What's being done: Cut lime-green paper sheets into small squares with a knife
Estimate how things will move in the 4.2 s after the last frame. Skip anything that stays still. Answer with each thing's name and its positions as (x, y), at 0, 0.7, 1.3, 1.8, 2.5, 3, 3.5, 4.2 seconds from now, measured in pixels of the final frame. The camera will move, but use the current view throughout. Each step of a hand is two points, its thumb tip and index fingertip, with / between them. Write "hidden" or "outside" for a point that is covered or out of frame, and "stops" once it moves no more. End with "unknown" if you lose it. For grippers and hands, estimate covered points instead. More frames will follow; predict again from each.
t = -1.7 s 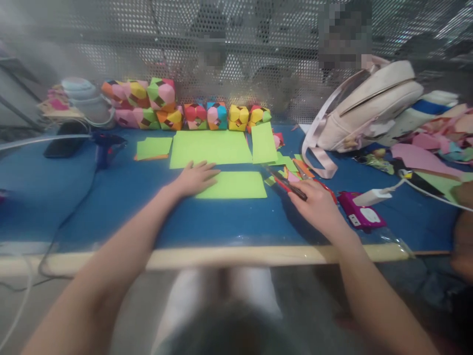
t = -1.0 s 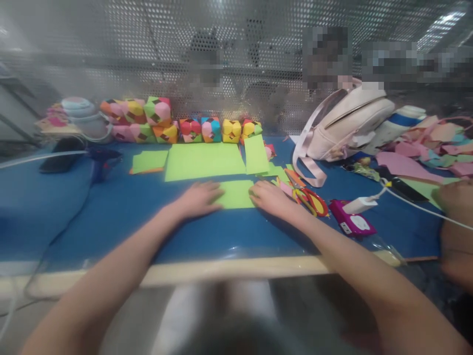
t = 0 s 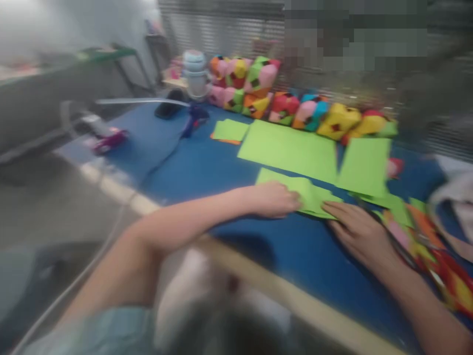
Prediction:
lime-green paper strip: (303, 195) (304, 183) (308, 191) (322, 188) (320, 186) (323, 194) (322, 203) (303, 212)
left hand: (288, 212)/(286, 210) (290, 190)/(283, 192) (282, 200)/(287, 208) (292, 202)/(352, 213) (294, 207)/(341, 213) (293, 201)/(310, 211) (287, 215)/(314, 216) (287, 192)/(292, 183)
right hand: (328, 219)/(318, 208) (353, 198)/(346, 183) (347, 207)/(350, 184) (349, 202)/(357, 181) (351, 198)/(355, 178) (363, 199)/(371, 189) (350, 200)/(355, 184) (340, 199)/(346, 183)

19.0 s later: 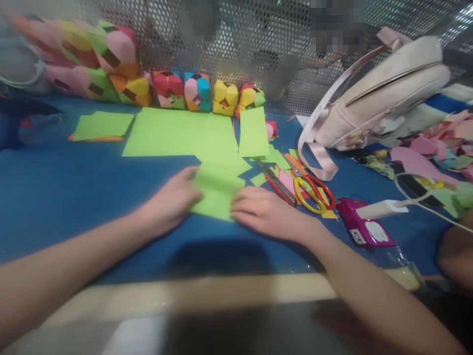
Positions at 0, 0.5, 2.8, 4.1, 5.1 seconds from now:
lime-green paper strip: (217, 193) (214, 185) (225, 191) (234, 196) (219, 203)
left hand: (204, 199)/(211, 172) (204, 189)/(202, 162) unknown
right hand: (232, 212)/(232, 218) (222, 205)/(233, 212) (202, 247)/(203, 244) (194, 237)/(207, 186) (195, 245)/(213, 189)

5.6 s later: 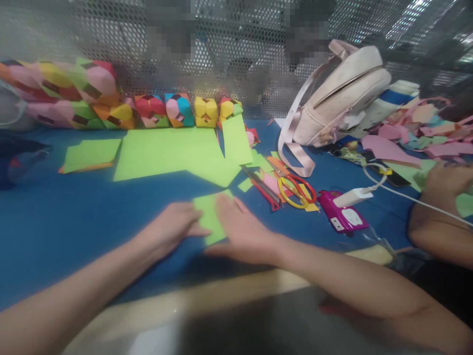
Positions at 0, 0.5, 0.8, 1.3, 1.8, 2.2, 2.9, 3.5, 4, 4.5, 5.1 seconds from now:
lime-green paper strip: (211, 216) (207, 213) (207, 215) (214, 213) (217, 209) (221, 210) (216, 213) (216, 213) (215, 217) (211, 228) (227, 175)
left hand: (213, 214)/(197, 219) (199, 210)/(193, 185) (194, 211)/(200, 201) (205, 222)/(205, 223) (211, 223)/(218, 220) (220, 229)/(212, 221) (201, 208)/(202, 208) (202, 208)/(205, 201) (211, 211)/(212, 200) (208, 207)/(215, 195) (207, 177)/(203, 174)
right hand: (199, 253)/(212, 202) (221, 215)/(209, 202) (220, 216)/(210, 202) (220, 218)/(221, 193) (234, 215)/(225, 207) (246, 223)/(244, 228) (238, 217)/(239, 226) (247, 203)/(235, 207) (224, 208)/(218, 193) (223, 203)/(207, 193) (235, 181)/(232, 175)

